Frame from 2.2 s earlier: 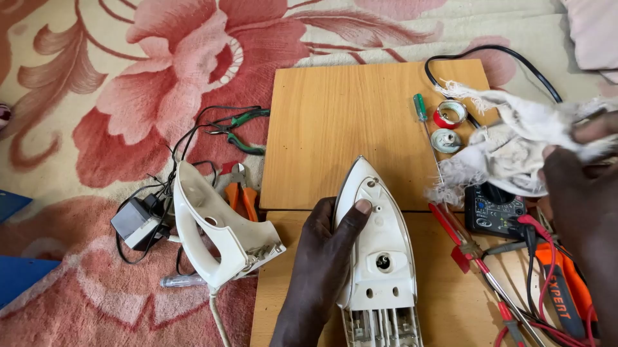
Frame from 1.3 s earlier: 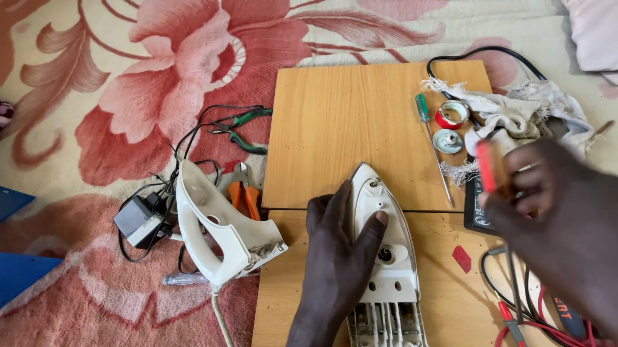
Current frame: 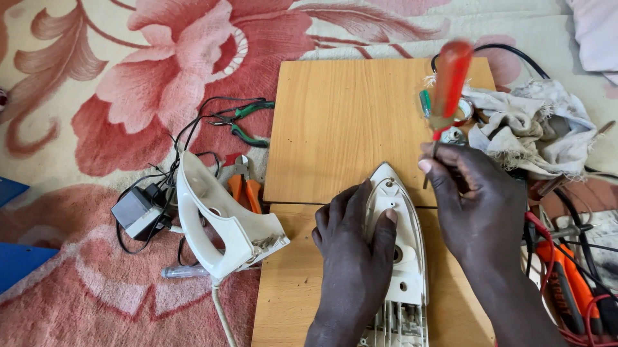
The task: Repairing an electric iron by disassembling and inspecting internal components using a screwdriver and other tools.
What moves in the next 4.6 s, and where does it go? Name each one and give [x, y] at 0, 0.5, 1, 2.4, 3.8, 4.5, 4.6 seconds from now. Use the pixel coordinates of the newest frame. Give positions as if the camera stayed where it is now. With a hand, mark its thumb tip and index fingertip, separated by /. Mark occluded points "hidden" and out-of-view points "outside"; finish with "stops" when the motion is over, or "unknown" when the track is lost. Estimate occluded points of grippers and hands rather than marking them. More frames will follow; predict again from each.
red-handled screwdriver: [440, 125] [464, 107] [448, 110] [417, 116] [422, 113] stops
right hand: [429, 161]/[427, 147] [430, 146]/[424, 131] [424, 148]/[413, 136] [407, 151]/[395, 133] [396, 154]/[398, 140] [393, 153]/[410, 148] [395, 158]/[399, 137]

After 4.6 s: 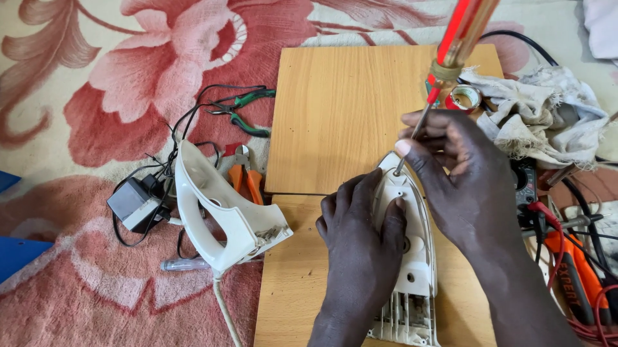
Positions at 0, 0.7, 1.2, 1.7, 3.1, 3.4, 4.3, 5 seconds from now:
red-handled screwdriver: [437, 87] [432, 94] [440, 94] [435, 87] [489, 78] [426, 144] [462, 115] [435, 127]
small metal screw: [397, 173] [397, 173] [397, 174] [398, 173] [399, 174] [399, 174] [388, 176] [379, 178]
left hand: [396, 203]/[381, 175] [396, 204]/[381, 174] [398, 203]/[381, 175] [397, 203]/[380, 173] [370, 193]/[364, 183] [387, 201]/[372, 189] [353, 179]/[355, 178] [366, 181]/[369, 174]
right hand: [402, 144]/[406, 122] [393, 149]/[418, 143] [401, 150]/[396, 139] [405, 144]/[400, 138] [465, 134]/[459, 144] [418, 181]/[435, 205] [419, 208]/[421, 176] [399, 210]/[398, 184]

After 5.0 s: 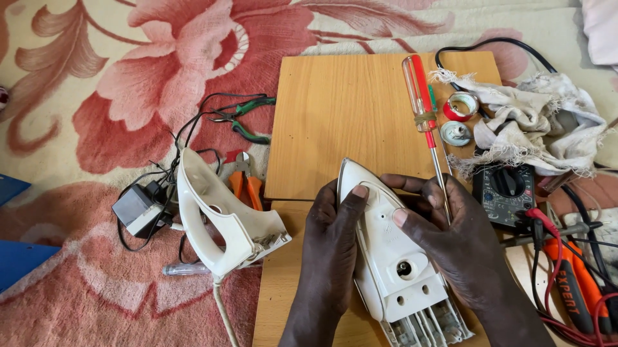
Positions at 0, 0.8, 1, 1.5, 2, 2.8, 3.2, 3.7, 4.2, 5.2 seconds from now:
white iron base with soleplate: [395, 255] [391, 252] [392, 251] [393, 251] [393, 252] [393, 255] [392, 252] [398, 262] [395, 222] [380, 246]
red-handled screwdriver: [429, 134] [427, 134] [430, 134] [432, 133] [424, 137] [480, 96] [402, 146] [381, 145] [450, 115] [440, 109]
small metal screw: [374, 183] [364, 186] [364, 185] [365, 186] [363, 187] [365, 190] [357, 186] [355, 200] [337, 187] [333, 213]
left hand: [360, 187]/[365, 180] [335, 185]/[352, 186] [352, 178]/[366, 191] [340, 185]/[360, 183] [333, 189]/[347, 184] [332, 189]/[345, 190] [324, 188]/[336, 183] [322, 179]/[340, 170] [294, 185]/[306, 175] [314, 208]/[316, 201]
right hand: [394, 216]/[393, 189] [393, 210]/[395, 192] [391, 209]/[387, 185] [393, 211]/[391, 188] [395, 208]/[391, 192] [450, 163]/[427, 153] [421, 182]/[407, 200] [404, 180]/[390, 197] [454, 169]/[440, 174] [452, 179]/[431, 182]

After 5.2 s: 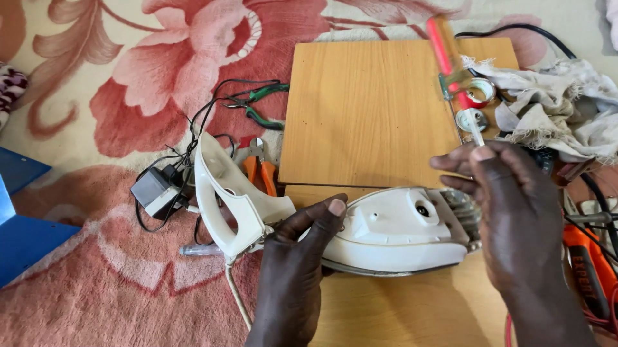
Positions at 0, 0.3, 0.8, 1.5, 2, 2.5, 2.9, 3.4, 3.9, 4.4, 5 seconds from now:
white iron base with soleplate: [398, 231] [375, 183] [390, 151] [396, 148] stops
red-handled screwdriver: [463, 94] [492, 101] [462, 116] [536, 87] [510, 117] [472, 125] [452, 153] [448, 182] [474, 178] [472, 192] [438, 194]
small metal screw: [351, 199] [349, 207] [395, 190] [401, 189] [401, 189] [405, 188] [405, 188] [404, 188] [404, 189] hidden hidden
left hand: [333, 193]/[334, 187] [337, 198]/[332, 178] [408, 218]/[361, 171] [412, 216]/[375, 198] [412, 212]/[370, 191] [416, 210]/[376, 197] [415, 210]/[376, 197] [412, 212]/[376, 198] stops
right hand: [473, 165]/[450, 169] [494, 159]/[467, 164] [467, 167]/[452, 170] [484, 154]/[476, 141] [444, 162]/[443, 145] [434, 167]/[424, 151] [426, 179]/[418, 172] [415, 190]/[398, 186] [426, 186]/[404, 179] [412, 191]/[408, 191] [395, 199]/[413, 196]

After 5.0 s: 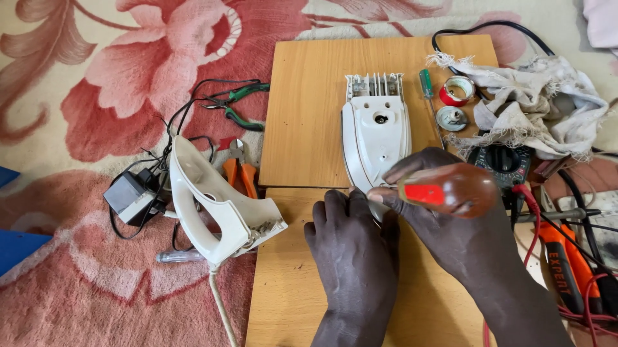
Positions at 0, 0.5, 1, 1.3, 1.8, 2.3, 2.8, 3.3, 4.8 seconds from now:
red-handled screwdriver: [415, 191] [432, 176] [427, 162] [426, 162] [427, 133] [462, 131] [511, 114] [438, 120] [426, 141]
small metal screw: hidden hidden hidden [382, 186] [383, 185] [384, 184] [384, 184] [384, 184] [381, 171]
left hand: [391, 211]/[356, 194] [395, 208]/[357, 198] [393, 207]/[355, 195] [393, 207]/[355, 194] [392, 209]/[359, 199] [394, 207]/[357, 198] [393, 210]/[358, 196] [391, 211]/[364, 203] [365, 175]/[344, 155]
right hand: [372, 198]/[391, 194] [375, 186]/[396, 187] [385, 180]/[401, 183] [394, 182]/[385, 179] [402, 166]/[389, 159] [404, 162]/[421, 163] [426, 152]/[428, 143] [428, 163]/[420, 168] [406, 173]/[411, 180]

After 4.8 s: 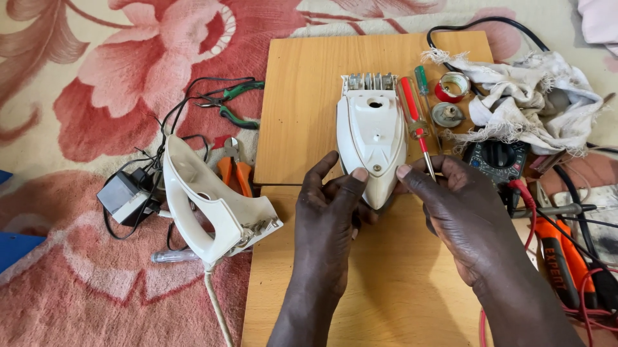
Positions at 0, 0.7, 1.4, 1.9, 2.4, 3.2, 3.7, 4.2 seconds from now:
red-handled screwdriver: [421, 138] [440, 126] [388, 142] [398, 138] [385, 140] [429, 125] [418, 137] [421, 145]
small metal screw: [377, 168] [389, 168] [389, 170] [389, 172] [397, 172] [410, 173] hidden hidden
left hand: [361, 172]/[340, 152] [360, 176]/[357, 156] [371, 185]/[361, 163] [371, 177]/[363, 167] [372, 180]/[359, 168] [369, 183]/[360, 166] [373, 181]/[347, 166] [383, 187]/[358, 180]
right hand: [402, 169]/[407, 177] [411, 156]/[424, 166] [384, 181]/[384, 173] [396, 176]/[390, 168] [378, 179]/[382, 168] [418, 162]/[417, 161] [410, 168]/[405, 156] [413, 172]/[407, 162]

